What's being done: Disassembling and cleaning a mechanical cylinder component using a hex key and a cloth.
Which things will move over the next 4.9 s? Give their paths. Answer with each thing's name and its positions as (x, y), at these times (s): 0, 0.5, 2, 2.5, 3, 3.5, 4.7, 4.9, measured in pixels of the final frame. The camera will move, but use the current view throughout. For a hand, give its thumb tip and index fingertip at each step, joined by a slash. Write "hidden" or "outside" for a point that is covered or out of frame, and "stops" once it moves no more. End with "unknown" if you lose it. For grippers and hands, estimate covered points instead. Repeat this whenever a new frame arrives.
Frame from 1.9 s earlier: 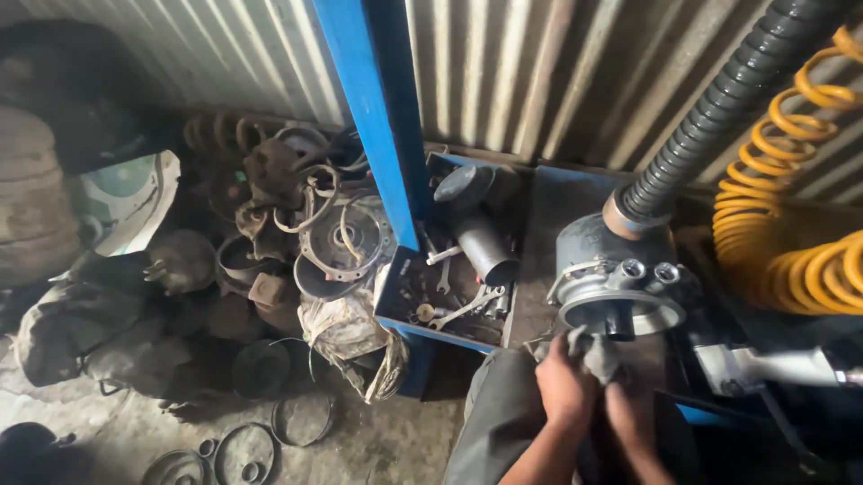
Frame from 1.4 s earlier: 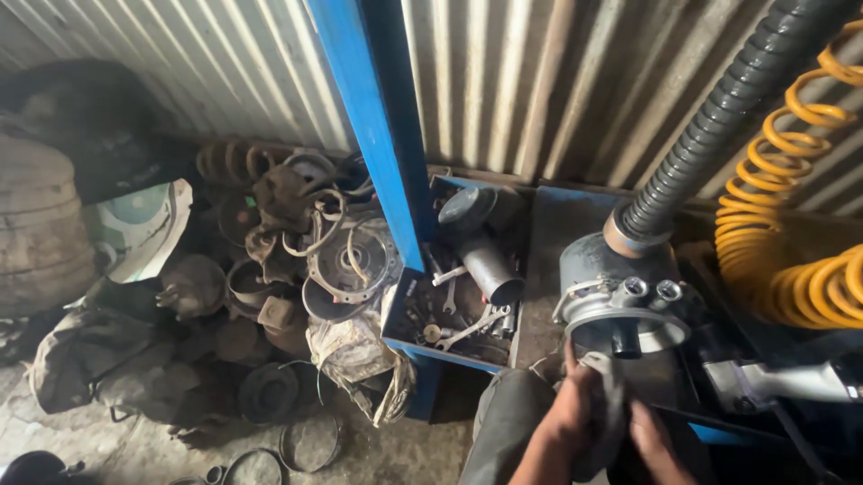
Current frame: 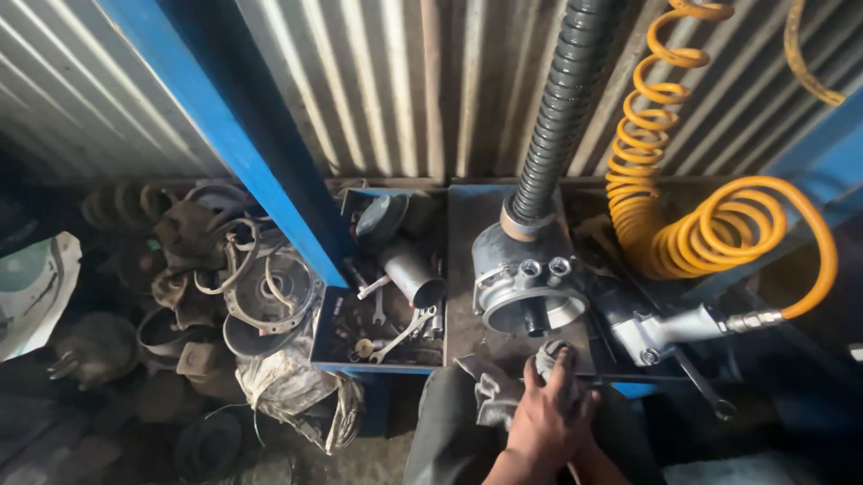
grey cloth rag: (502, 391) (503, 358) (504, 350) (490, 377) (601, 361) (596, 338) (544, 357) (540, 363)
dark metal tube: (411, 273) (411, 273) (411, 273) (411, 273) (411, 273) (409, 271) (312, 330) (312, 332)
left hand: (593, 402)/(565, 352) (552, 382)/(503, 371) (356, 349)/(354, 339) (428, 340)/(433, 332) (474, 367)/(486, 359) (394, 288)/(416, 292) (298, 379)/(285, 346) (301, 379)/(288, 345)
right hand: (571, 468)/(558, 441) (549, 370)/(528, 362) (522, 339)/(546, 326) (536, 356)/(528, 347) (625, 336)/(613, 332) (598, 320)/(630, 318) (558, 346)/(555, 338) (554, 344)/(560, 344)

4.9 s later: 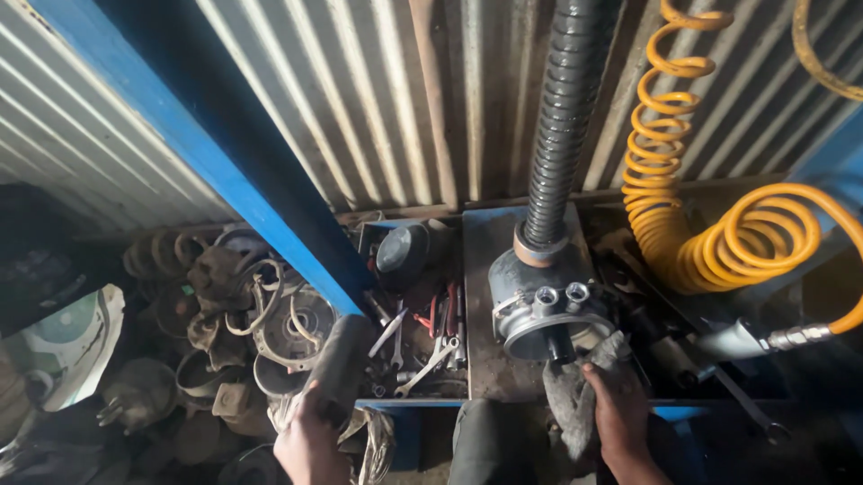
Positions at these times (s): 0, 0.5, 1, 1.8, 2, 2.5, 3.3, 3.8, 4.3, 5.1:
grey cloth rag: (576, 391) (572, 386) (562, 379) (579, 435) (571, 426) (582, 433) (564, 424) (483, 404) (404, 297) (413, 300)
dark metal tube: (337, 370) (384, 342) (375, 348) (375, 360) stops
dark steel rod tool: hidden hidden hidden hidden hidden hidden hidden hidden (638, 425) (596, 392)
left hand: (329, 418)/(315, 384) (358, 364)/(363, 370) (349, 392)/(356, 385) (559, 377)/(552, 394) (561, 389)/(553, 394) (585, 404)/(573, 395) (564, 415)/(550, 399) (449, 382)/(448, 380) (461, 328)/(460, 332) (579, 398)/(605, 397)
right hand: (589, 370)/(595, 370) (562, 393)/(576, 372) (556, 382)/(590, 366) (677, 381)/(669, 376) (705, 362)/(709, 351) (719, 340)/(719, 344) (700, 334)/(691, 343) (737, 357)/(729, 363) (675, 461)/(646, 457) (624, 421)/(609, 435)

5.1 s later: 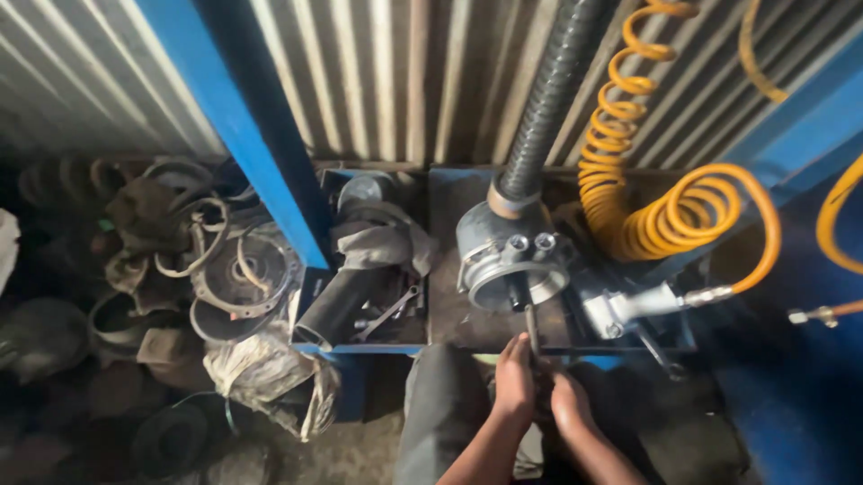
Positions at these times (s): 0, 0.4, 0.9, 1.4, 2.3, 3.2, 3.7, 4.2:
dark steel rod tool: (533, 334) (519, 314) (503, 314) (505, 321) (502, 310) hidden hidden hidden
left hand: (520, 335)/(541, 336) (510, 322)/(517, 313) (508, 325)/(493, 314) (510, 340)/(495, 314) (498, 323)/(487, 308) (504, 327)/(498, 322) (491, 359)/(486, 352) unknown
right hand: (551, 361)/(538, 373) (525, 316)/(519, 320) (511, 324)/(503, 329) (512, 316)/(517, 314) (507, 316)/(511, 311) (561, 289)/(566, 288) (537, 249)/(542, 253) (543, 225)/(544, 227)

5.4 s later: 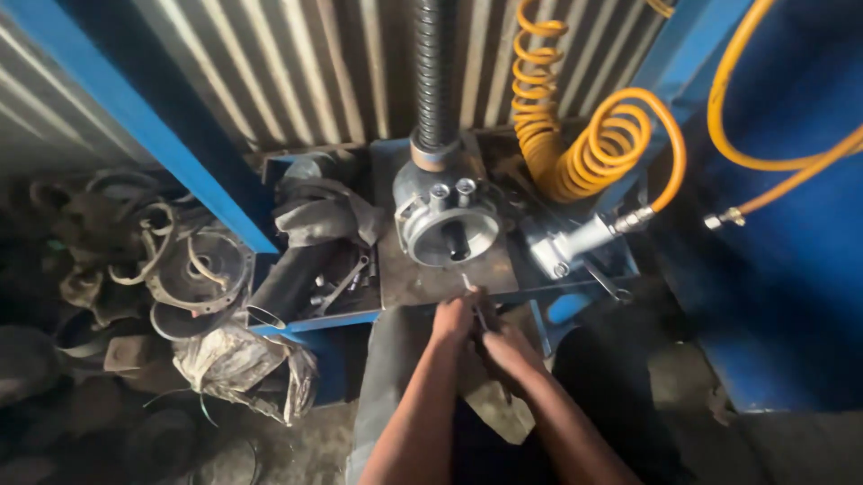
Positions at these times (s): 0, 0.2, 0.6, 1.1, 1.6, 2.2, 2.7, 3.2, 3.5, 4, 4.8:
long silver hex key: (476, 304) (474, 291) (479, 260) (476, 258) (471, 267) (492, 268) (494, 276) (486, 271) (486, 283) (472, 266) (477, 270)
left hand: (470, 286)/(480, 292) (470, 260)/(477, 261) (469, 255)/(481, 260) (474, 253)/(489, 254) (466, 252)/(476, 253) (490, 252)/(496, 257) (485, 254)/(494, 257) (480, 261)/(495, 264) (481, 263)/(491, 271) (475, 249)/(484, 254) (468, 266)/(479, 278)
right hand: (477, 326)/(472, 338) (476, 320)/(467, 321) (489, 275)/(488, 257) (487, 273)/(485, 263) (492, 290)/(486, 303) (510, 309)/(499, 324) (523, 306)/(505, 331) (507, 308)/(514, 316) (496, 297)/(493, 313) (489, 298)/(482, 294) (479, 290)/(475, 297)

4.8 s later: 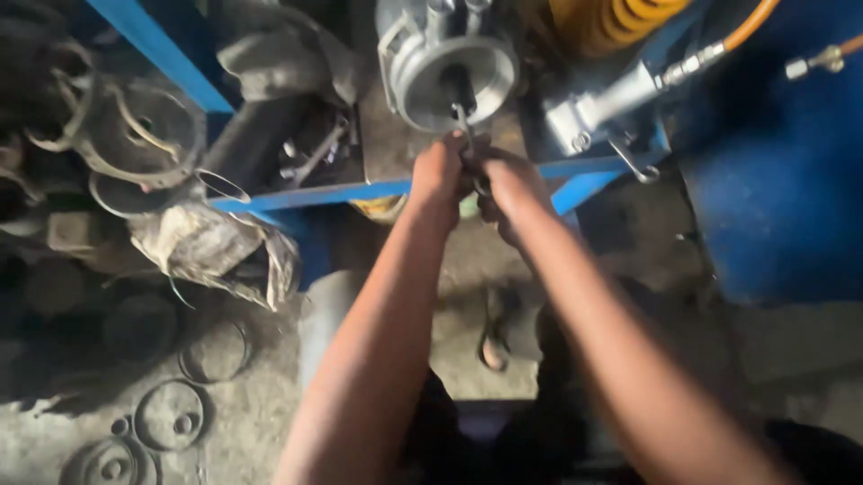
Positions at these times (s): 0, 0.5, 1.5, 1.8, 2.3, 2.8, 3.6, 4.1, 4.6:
long silver hex key: (469, 140) (489, 135) (487, 156) (490, 151) (483, 157) (482, 153) (475, 153) (478, 150) (481, 170)
left hand: (457, 136)/(472, 153) (474, 117)/(487, 131) (482, 124)/(488, 127) (480, 121)/(487, 121) (472, 108)/(483, 109) (470, 118)/(483, 118) (468, 112)/(476, 114) stops
right hand: (471, 166)/(465, 178) (501, 148)/(500, 163) (499, 184)/(513, 197) (504, 181)/(488, 201) (505, 191)/(499, 208) (501, 178)/(481, 198) (497, 183)/(515, 193) (496, 188)/(497, 185) (502, 197)/(500, 211)

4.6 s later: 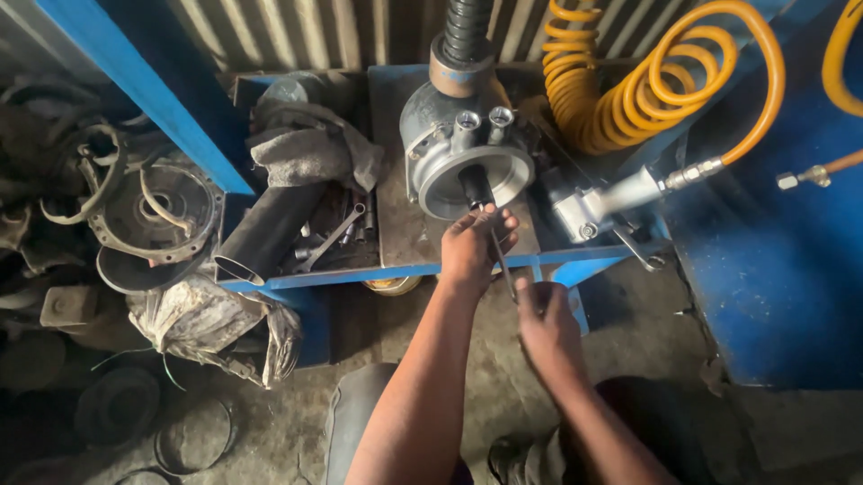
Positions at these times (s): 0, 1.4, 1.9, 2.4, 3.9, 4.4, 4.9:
long silver hex key: (502, 259) (511, 246) (508, 228) (516, 233) (510, 243) (505, 248) (519, 237)
left hand: (491, 203)/(499, 205) (493, 205)/(501, 208) (476, 173)/(419, 124) (456, 175)/(426, 130) (508, 223)/(516, 228) (503, 217)/(509, 216) (508, 201)/(518, 199)
right hand: (523, 285)/(520, 297) (504, 273)/(515, 247) (509, 259)/(514, 233) (517, 243)/(525, 225) (512, 282)/(532, 259) (535, 266)/(526, 266) (543, 268)/(531, 283)

